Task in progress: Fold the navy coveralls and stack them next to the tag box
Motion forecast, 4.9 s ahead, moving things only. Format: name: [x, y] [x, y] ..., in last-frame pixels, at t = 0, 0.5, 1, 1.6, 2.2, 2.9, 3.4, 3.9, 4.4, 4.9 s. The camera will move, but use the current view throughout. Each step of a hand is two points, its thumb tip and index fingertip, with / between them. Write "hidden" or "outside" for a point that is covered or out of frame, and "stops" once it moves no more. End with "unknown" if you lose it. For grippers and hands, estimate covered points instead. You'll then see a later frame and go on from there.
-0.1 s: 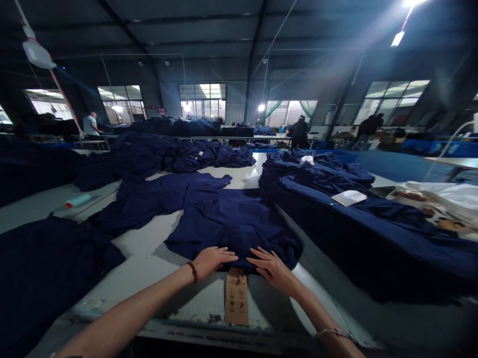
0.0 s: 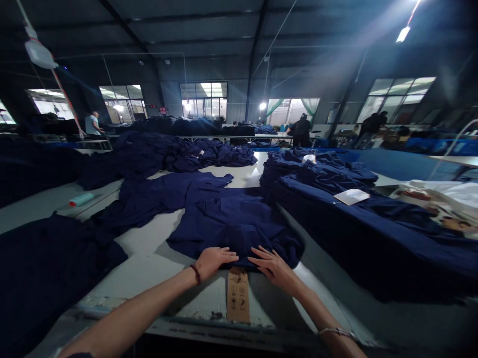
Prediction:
navy coverall with hang tag: [235, 230] [235, 230] [235, 230] [234, 228] [231, 226] [232, 236] [232, 231] [232, 245] [237, 239] [238, 240]
cardboard hang tag: [238, 295] [238, 295] [238, 295] [236, 284] [232, 265] [231, 220] [229, 211] [228, 220] [234, 214] [234, 214]
left hand: [226, 261]/[238, 261] [227, 251]/[231, 246] [231, 261]/[236, 239] [220, 262]/[228, 254] [218, 255]/[226, 250] [214, 209]/[224, 209] [221, 206]/[226, 206] [222, 210]/[226, 212] [226, 208]/[224, 203] [221, 223]/[221, 214]
right hand: [259, 267]/[247, 259] [259, 251]/[253, 247] [248, 257]/[244, 240] [256, 262]/[247, 248] [265, 250]/[250, 243] [251, 202]/[245, 203] [244, 203]/[242, 205] [245, 212]/[246, 215] [257, 209]/[260, 207] [278, 218]/[280, 221]

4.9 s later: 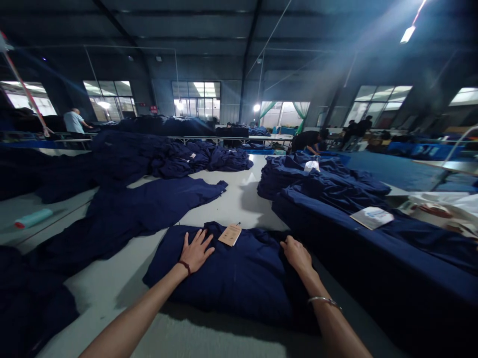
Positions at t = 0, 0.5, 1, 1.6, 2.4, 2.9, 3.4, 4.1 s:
cardboard hang tag: [230, 235] [230, 235] [230, 235] [228, 239] [229, 240] [234, 249] stops
left hand: [213, 249]/[213, 236] [218, 242]/[219, 235] [226, 247]/[224, 232] [237, 236]/[233, 229] [232, 234]/[235, 228] [229, 241]/[236, 242] [231, 250]/[234, 239] [209, 244]/[209, 233]
right hand: [283, 242]/[285, 244] [266, 232]/[266, 230] [243, 244]/[245, 231] [243, 244]/[244, 232] [243, 244]/[245, 232] [247, 242]/[246, 231] [249, 241]/[250, 232] [262, 248]/[264, 236]

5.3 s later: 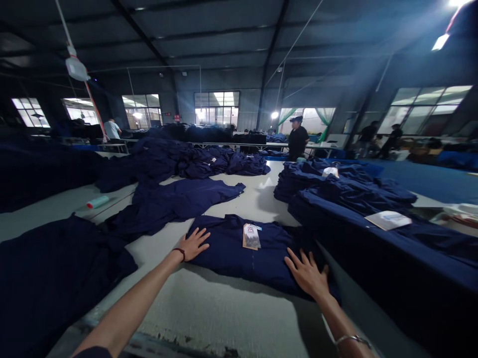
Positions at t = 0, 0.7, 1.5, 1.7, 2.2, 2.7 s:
left hand: [208, 244]/[210, 234] [201, 230]/[202, 224] [243, 244]/[246, 234] [243, 245]/[245, 233] [248, 255]/[252, 242] [227, 241]/[229, 228]
right hand: [287, 259]/[288, 248] [308, 257]/[302, 248] [266, 245]/[264, 236] unknown

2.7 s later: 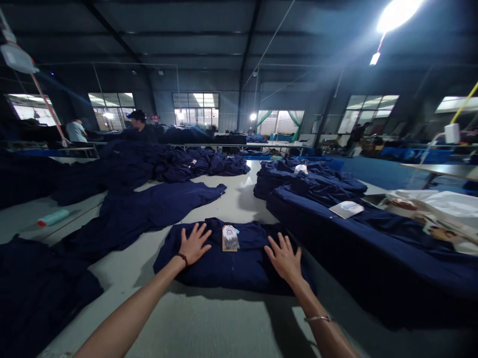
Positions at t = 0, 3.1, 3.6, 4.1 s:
navy coverall with hang tag: [233, 259] [352, 222] [300, 193] [300, 193]
left hand: [207, 245]/[209, 232] [318, 192]/[313, 193] [300, 197]/[302, 194] [224, 206]/[227, 198]

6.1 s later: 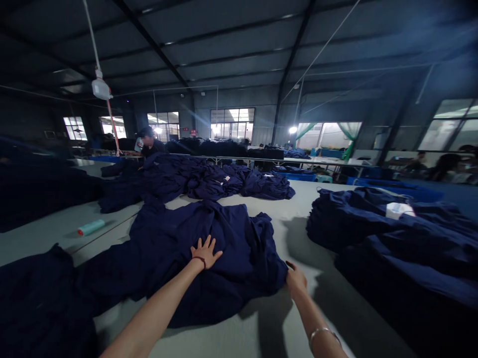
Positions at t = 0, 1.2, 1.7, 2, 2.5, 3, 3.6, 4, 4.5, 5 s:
navy coverall: [213, 259] [279, 350] [267, 334] [263, 332] [258, 302] [259, 292] [263, 337] [263, 337] [263, 337] [251, 343]
left hand: [222, 250]/[215, 240] [253, 326]/[249, 307] [212, 303]/[207, 286] [228, 269]/[230, 260] [236, 244]/[235, 246] [248, 243]/[243, 229] [246, 295]/[240, 274] [247, 279]/[239, 261] [233, 308]/[224, 279] [204, 292]/[201, 274]
right hand: [284, 260]/[285, 258] [317, 351]/[315, 328] [324, 350]/[328, 333] [316, 304]/[310, 291] [303, 268]/[295, 256] [302, 257]/[301, 249] [307, 308]/[310, 295] [312, 298]/[314, 284] [287, 327]/[290, 300] [262, 332]/[263, 305]

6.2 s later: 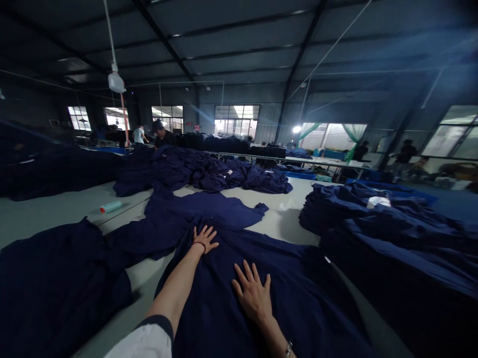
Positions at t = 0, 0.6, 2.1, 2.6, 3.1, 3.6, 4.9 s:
navy coverall: [254, 286] [255, 296] [255, 301] [262, 316] [258, 319] [265, 327] [258, 317]
left hand: [218, 243]/[218, 233] [222, 288]/[223, 265] [190, 245]/[193, 237] [231, 317]/[240, 322] [207, 314]/[228, 286] [230, 321]/[244, 306] [178, 327]/[215, 315]
right hand: [233, 281]/[235, 265] [233, 277]/[235, 263] [196, 286]/[196, 268] [233, 280]/[244, 260] [272, 279]/[278, 264] [259, 285]/[252, 274] [319, 298]/[314, 287]

